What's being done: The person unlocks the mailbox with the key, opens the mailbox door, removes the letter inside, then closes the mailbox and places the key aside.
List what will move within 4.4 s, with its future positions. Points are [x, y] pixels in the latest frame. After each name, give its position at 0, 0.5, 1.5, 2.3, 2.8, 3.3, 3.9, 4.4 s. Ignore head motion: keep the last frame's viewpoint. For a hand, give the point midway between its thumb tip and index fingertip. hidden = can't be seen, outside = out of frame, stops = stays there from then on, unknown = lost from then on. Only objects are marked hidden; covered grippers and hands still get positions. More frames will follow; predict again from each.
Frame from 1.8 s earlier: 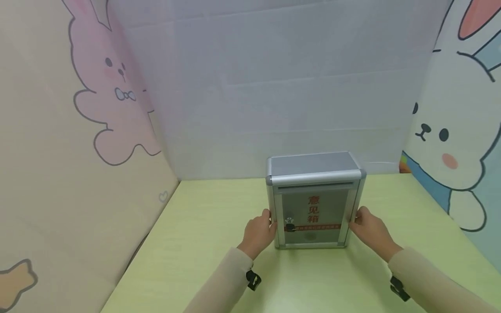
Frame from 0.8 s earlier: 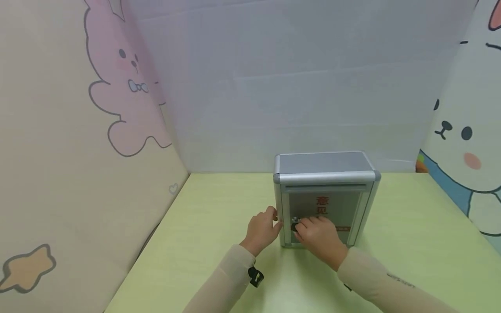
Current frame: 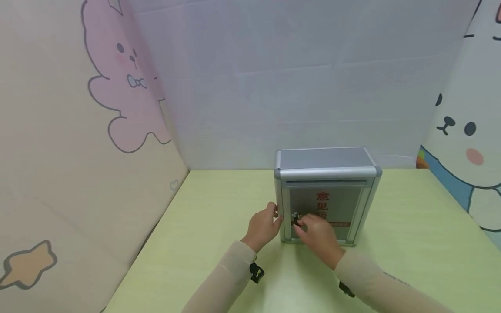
keys with black heads: [297, 222] [300, 228] [315, 250] [320, 255] stops
gray mailbox door with red lettering: [323, 211] [323, 214] [331, 222] [335, 226] stops
stack of yellow and pink envelopes: hidden hidden [314, 197] [314, 197] [316, 197] [315, 203] [308, 211] [300, 214]
left hand: [279, 215] [278, 215] [279, 216] [302, 221] [302, 203] [313, 210] [310, 213] [297, 215]
right hand: [296, 229] [298, 236] [320, 257] [326, 262] stops

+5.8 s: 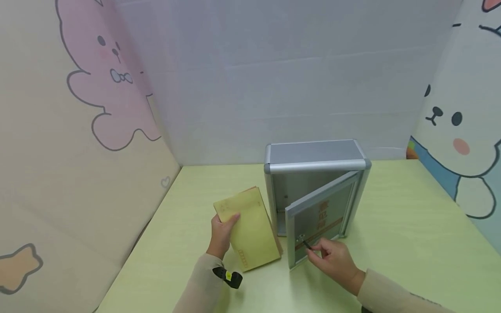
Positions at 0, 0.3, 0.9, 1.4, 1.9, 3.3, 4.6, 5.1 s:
keys with black heads: [308, 246] [307, 246] [307, 246] [306, 245] [306, 245] [306, 245] [303, 242] [301, 239]
stack of yellow and pink envelopes: [249, 229] [248, 230] [248, 235] [251, 240] stops
left hand: [238, 212] [234, 208] [232, 212] [233, 220] [227, 226] [262, 196] [267, 197] [268, 199]

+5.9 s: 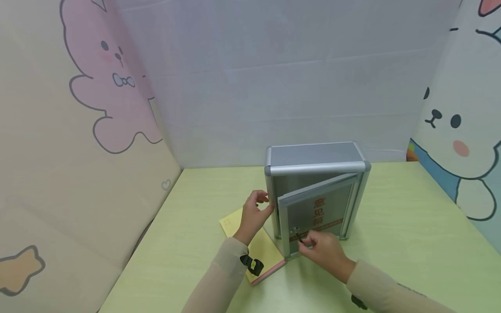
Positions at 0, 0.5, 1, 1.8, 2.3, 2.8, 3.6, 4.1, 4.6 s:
keys with black heads: [300, 238] [298, 236] [296, 234] [293, 229] [292, 227] [291, 225] [290, 222] stops
right hand: [302, 247] [299, 244] [299, 242] [295, 239] [293, 235] [293, 234] [291, 231] stops

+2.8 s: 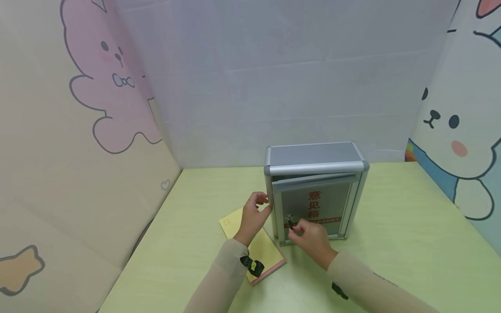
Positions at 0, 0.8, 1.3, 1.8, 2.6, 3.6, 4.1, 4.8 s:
right hand: [292, 234] [290, 231] [291, 229] [291, 229] [288, 227] [286, 220] stops

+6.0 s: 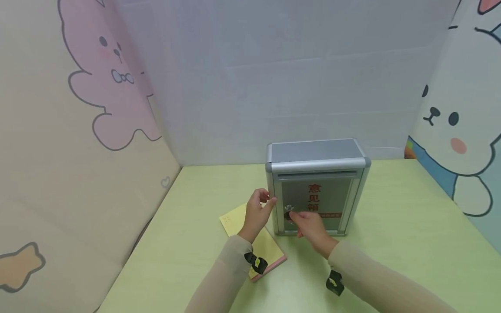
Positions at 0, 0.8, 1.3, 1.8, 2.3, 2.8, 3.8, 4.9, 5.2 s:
keys with black heads: [288, 215] [288, 215] [288, 216] [288, 218] [290, 221] [294, 226] [299, 238] [302, 246] [303, 248]
right hand: [289, 218] [288, 220] [288, 220] [288, 221] [293, 225] [297, 232] [298, 241] [304, 251] [304, 253]

